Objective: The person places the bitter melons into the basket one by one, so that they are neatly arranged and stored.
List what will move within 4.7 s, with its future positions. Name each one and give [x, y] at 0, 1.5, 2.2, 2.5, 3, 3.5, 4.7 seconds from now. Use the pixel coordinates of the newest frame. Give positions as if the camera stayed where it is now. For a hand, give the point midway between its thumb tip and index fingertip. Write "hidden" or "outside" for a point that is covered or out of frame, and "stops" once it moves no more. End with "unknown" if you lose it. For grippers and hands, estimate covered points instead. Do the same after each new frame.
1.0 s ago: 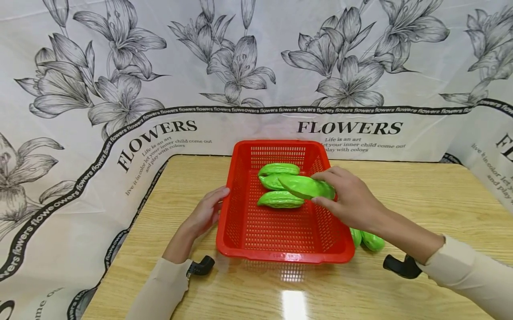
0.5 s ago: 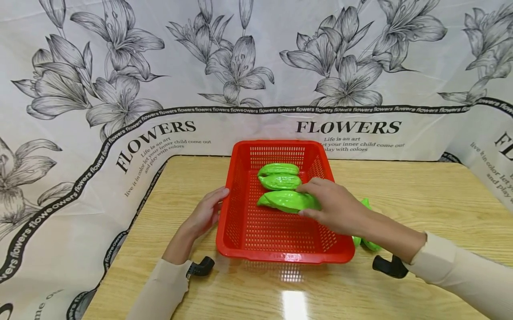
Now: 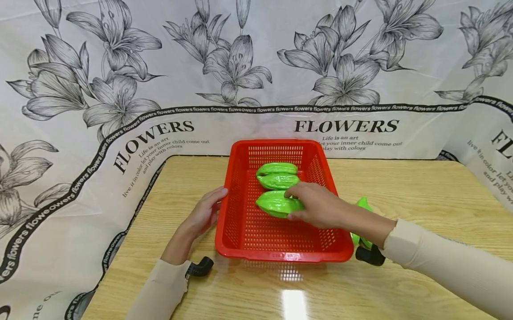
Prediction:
right hand: [295, 207] [290, 206] [301, 199] [313, 196] [357, 185] [372, 198] [373, 214]

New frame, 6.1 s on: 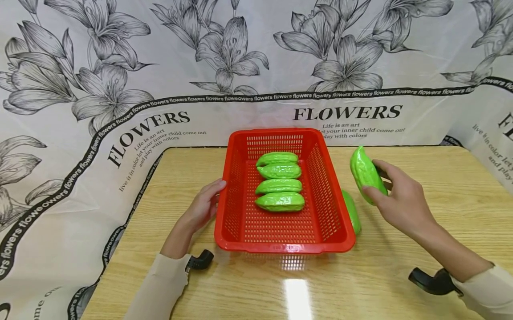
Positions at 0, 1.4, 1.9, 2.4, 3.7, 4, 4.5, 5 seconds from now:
green bitter melon: [368, 177] [296, 194] [282, 206] [279, 216] [279, 225] [280, 224] stops
right hand: [373, 173] [303, 194] [291, 208] [289, 215] [288, 216] [292, 214] [316, 198] [349, 170]

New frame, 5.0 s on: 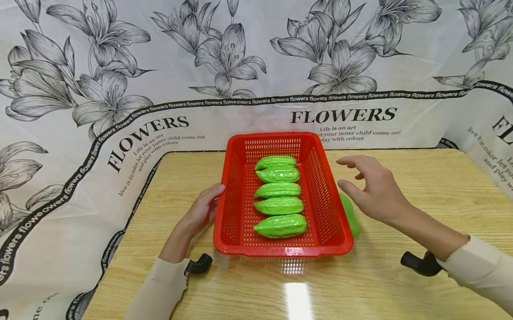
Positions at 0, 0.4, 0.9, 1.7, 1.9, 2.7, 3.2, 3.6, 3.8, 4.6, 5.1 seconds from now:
green bitter melon: [350, 214] [350, 214] [350, 214] [346, 212] [347, 209] [352, 197] [347, 179] [328, 166] [310, 165] [277, 206] [269, 230]
right hand: [345, 172] [353, 178] [350, 194] [348, 199] [348, 200] [360, 182] [360, 165] [345, 160] [331, 166] [297, 206] [291, 227]

